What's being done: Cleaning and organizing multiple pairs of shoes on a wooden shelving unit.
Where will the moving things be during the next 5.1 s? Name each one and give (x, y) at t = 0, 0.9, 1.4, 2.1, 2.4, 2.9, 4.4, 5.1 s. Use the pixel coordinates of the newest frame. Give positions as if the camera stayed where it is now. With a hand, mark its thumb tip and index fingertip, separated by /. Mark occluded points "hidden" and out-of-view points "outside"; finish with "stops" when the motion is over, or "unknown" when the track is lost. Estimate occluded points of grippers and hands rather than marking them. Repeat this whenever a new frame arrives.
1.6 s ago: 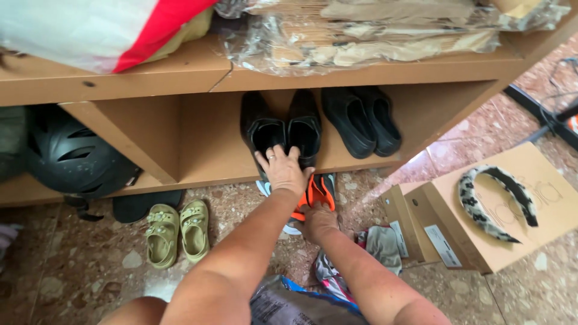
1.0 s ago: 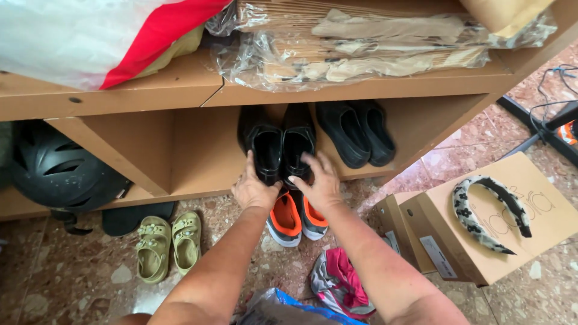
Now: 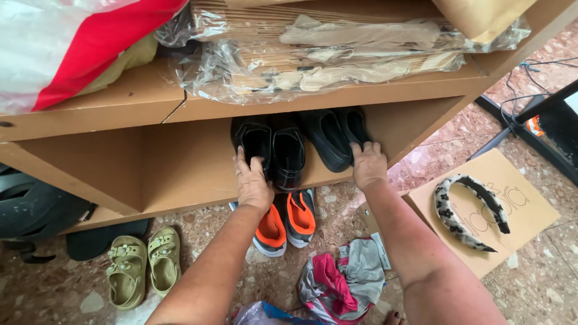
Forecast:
glossy black dress shoe: (288, 153) (287, 152) (285, 147) (285, 141) stops
leopard-print headband: (450, 187) (450, 187) (450, 187) (450, 187) (471, 187) (363, 167) (350, 224) (387, 237)
brown Diadora shoebox: (479, 213) (479, 213) (479, 213) (479, 213) (479, 213) (479, 213) (478, 214) (440, 195)
left hand: (271, 184)/(262, 159) (268, 182)/(251, 164) (266, 184)/(253, 166) (272, 197)/(249, 163) (287, 198)/(272, 172) (285, 200)/(270, 185) (324, 215)/(325, 204) (350, 230)/(357, 214)
right hand: (359, 160)/(353, 142) (284, 188)/(310, 163) (287, 175)/(296, 155) (276, 239)/(286, 227) (386, 195)/(409, 190) (364, 208)/(377, 209) (411, 205)/(432, 195) (446, 217)/(439, 223)

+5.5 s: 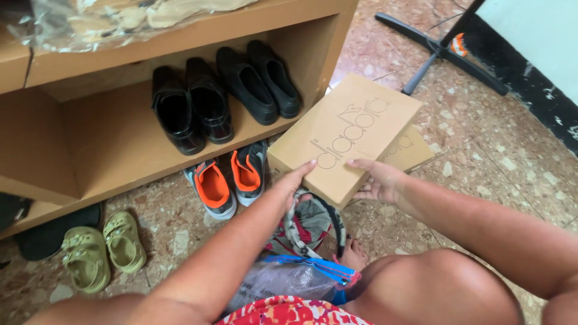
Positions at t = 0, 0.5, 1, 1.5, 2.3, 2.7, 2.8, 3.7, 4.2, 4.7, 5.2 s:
glossy black dress shoe: (176, 110) (176, 110) (176, 110) (176, 110) (176, 110) (167, 118) (159, 121) (162, 124) (162, 118) stops
glossy black dress shoe: (210, 101) (210, 101) (210, 101) (210, 101) (210, 101) (202, 104) (195, 109) (198, 106) (203, 100) (206, 106) (206, 106)
leopard-print headband: (316, 212) (206, 272) (110, 288) (80, 267) (61, 292) (81, 279) (81, 276) (68, 284) outside outside outside
brown Diadora shoebox: (345, 137) (284, 169) (229, 199) (220, 200) (196, 199) (205, 200) (206, 197) (197, 206) (150, 232) (78, 265) (87, 241)
left hand: (314, 163)/(311, 169) (223, 191)/(225, 193) (175, 201)/(174, 195) (153, 209)/(160, 205) (139, 211)/(137, 212) (158, 207)/(164, 209) (159, 204)/(164, 207) (142, 220)/(146, 220) (88, 262)/(98, 257) (14, 312)/(31, 301) (43, 280)/(45, 291)
right hand: (349, 164)/(349, 165) (269, 205)/(270, 203) (252, 205)/(252, 219) (278, 175)/(281, 176) (243, 148)/(260, 131) (162, 154)/(169, 131) (143, 151)/(163, 138) (180, 153)/(188, 138) (181, 127)/(189, 102) (153, 196)/(156, 187) (152, 178)/(167, 165)

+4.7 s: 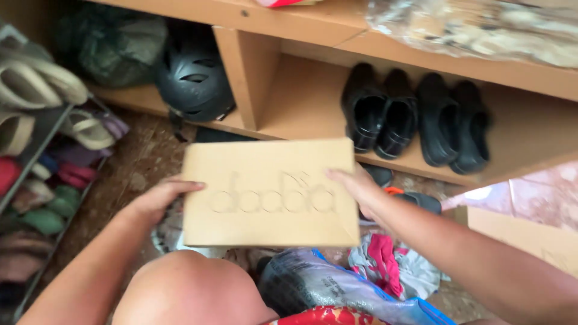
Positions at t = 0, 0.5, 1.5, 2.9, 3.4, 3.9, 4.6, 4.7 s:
gray and orange sneaker: (377, 175) (377, 175) (377, 175) (377, 175) (357, 188) (380, 210) stops
gray and orange sneaker: (414, 202) (414, 202) (393, 219) (385, 271) stops
leopard-print headband: (165, 230) (194, 218) (192, 219) (127, 254) (157, 251) (196, 226) (182, 179) (189, 175)
brown Diadora shoebox: (271, 192) (274, 174) (278, 203) (221, 210) (253, 208) (288, 209) (275, 178) (273, 176)
pink and gray cloth: (393, 266) (393, 266) (393, 266) (325, 236) (347, 243) (371, 268) (347, 258) (347, 258)
left hand: (202, 187)/(207, 185) (217, 175)/(208, 181) (227, 187)/(210, 177) (167, 187)/(153, 208) (198, 186)/(185, 209) (238, 171)/(227, 193) (178, 130)/(206, 140) (197, 136)/(205, 139)
right hand: (327, 171)/(327, 162) (330, 154)/(339, 149) (388, 196)/(398, 202) (319, 231)/(317, 214) (357, 205)/(349, 197) (364, 275)/(366, 245) (367, 166)/(349, 171) (354, 158)/(342, 159)

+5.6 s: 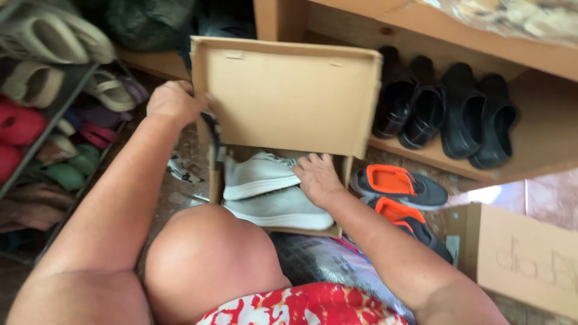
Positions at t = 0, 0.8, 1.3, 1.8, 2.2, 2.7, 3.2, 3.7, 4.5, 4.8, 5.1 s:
leopard-print headband: (206, 125) (162, 151) (95, 175) (143, 142) (207, 151) (207, 173) (143, 181) hidden hidden hidden hidden
brown Diadora shoebox: (282, 149) (244, 151) (176, 166) (158, 158) stops
pink and gray cloth: (348, 246) (348, 246) (348, 246) (348, 246) (348, 246) (348, 246) (348, 246) (348, 246) (348, 246) (352, 247) (354, 230)
light gray lace-up sneaker: (266, 174) (263, 179) (241, 173) (241, 131) (249, 130) (248, 132) (235, 172) (221, 151) (298, 165) (290, 157) (281, 165)
left hand: (213, 108)/(191, 90) (170, 131)/(157, 146) (95, 161)/(76, 182) (125, 126)/(127, 146) (177, 146)/(186, 152) (192, 199)/(170, 199) (107, 210)/(110, 213) (172, 192)/(165, 188) (318, 142)/(326, 121) (291, 123)/(288, 104) (272, 133)/(274, 114)
right hand: (304, 179)/(295, 171) (311, 179)/(297, 169) (296, 178)/(279, 167) (299, 150)/(291, 133) (307, 155)/(301, 138) (307, 156)/(300, 139) (289, 182)/(274, 170) (287, 169)/(277, 153) (348, 158)/(346, 154) (353, 250)/(357, 218) (365, 204)/(359, 203)

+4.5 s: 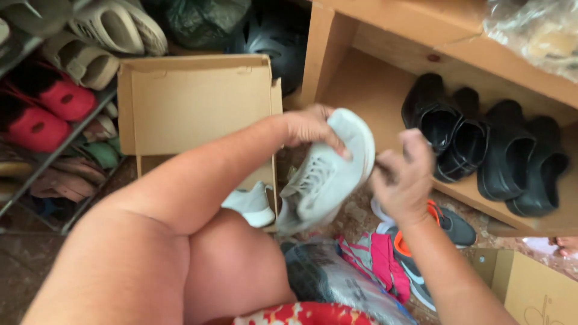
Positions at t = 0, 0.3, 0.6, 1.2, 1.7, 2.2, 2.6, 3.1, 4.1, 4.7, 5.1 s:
pink and gray cloth: (375, 262) (365, 262) (368, 245) (330, 106) (334, 171) (354, 138) (342, 183) (355, 171) (352, 210) (331, 204) (371, 134)
light gray lace-up sneaker: (325, 173) (317, 164) (307, 171) (318, 190) (312, 162) (325, 187) (319, 165) (319, 185) (310, 141) (314, 129) (305, 155)
left hand: (345, 153)/(354, 133) (321, 131)/(318, 113) (300, 139)/(302, 121) (314, 139)/(318, 128) (299, 127)/(307, 116) (331, 121)/(326, 121) (306, 124)/(308, 115) (319, 141)/(314, 133) (292, 114)/(292, 94) (322, 130)/(323, 102) (309, 105)/(332, 114)
right hand: (373, 172)/(373, 167) (366, 265)/(372, 233) (382, 220)/(375, 218) (339, 103)/(364, 61) (353, 184)/(354, 170) (341, 145)/(343, 115) (358, 175)/(353, 156) (350, 165)/(364, 150) (364, 197)/(366, 181) (363, 177)/(340, 166) (368, 113)/(383, 80)

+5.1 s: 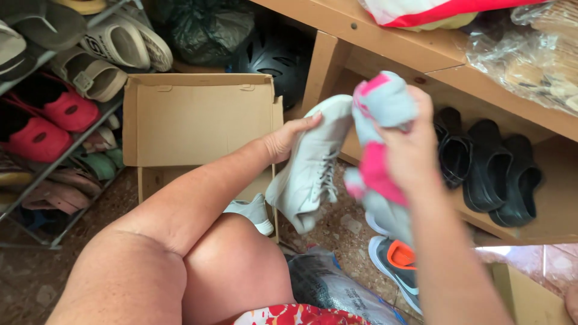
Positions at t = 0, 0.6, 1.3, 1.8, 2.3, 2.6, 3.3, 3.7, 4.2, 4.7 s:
pink and gray cloth: (381, 144) (340, 167) (350, 218) (338, 201) (337, 154) (336, 169) (337, 188) (338, 208) (343, 178) (368, 149)
light gray lace-up sneaker: (312, 162) (322, 145) (314, 137) (320, 108) (297, 89) (295, 108) (300, 108) (309, 103) (301, 121) (295, 120)
left hand: (320, 115)/(339, 125) (329, 110)/(347, 111) (269, 65)/(313, 80) (296, 76)/(315, 82) (318, 102)/(277, 98) (299, 94)/(279, 105) (279, 81)/(305, 91) (284, 79)/(314, 83) (281, 86)/(310, 93) (277, 86)/(309, 97)
right hand: (375, 126)/(391, 96) (347, 161)/(344, 132) (367, 161)/(345, 159) (355, 158)/(357, 145) (342, 136)/(355, 118) (333, 181)/(330, 166) (344, 180)/(346, 162) (354, 164)/(363, 135) (348, 156)/(350, 137) (395, 108)/(389, 91)

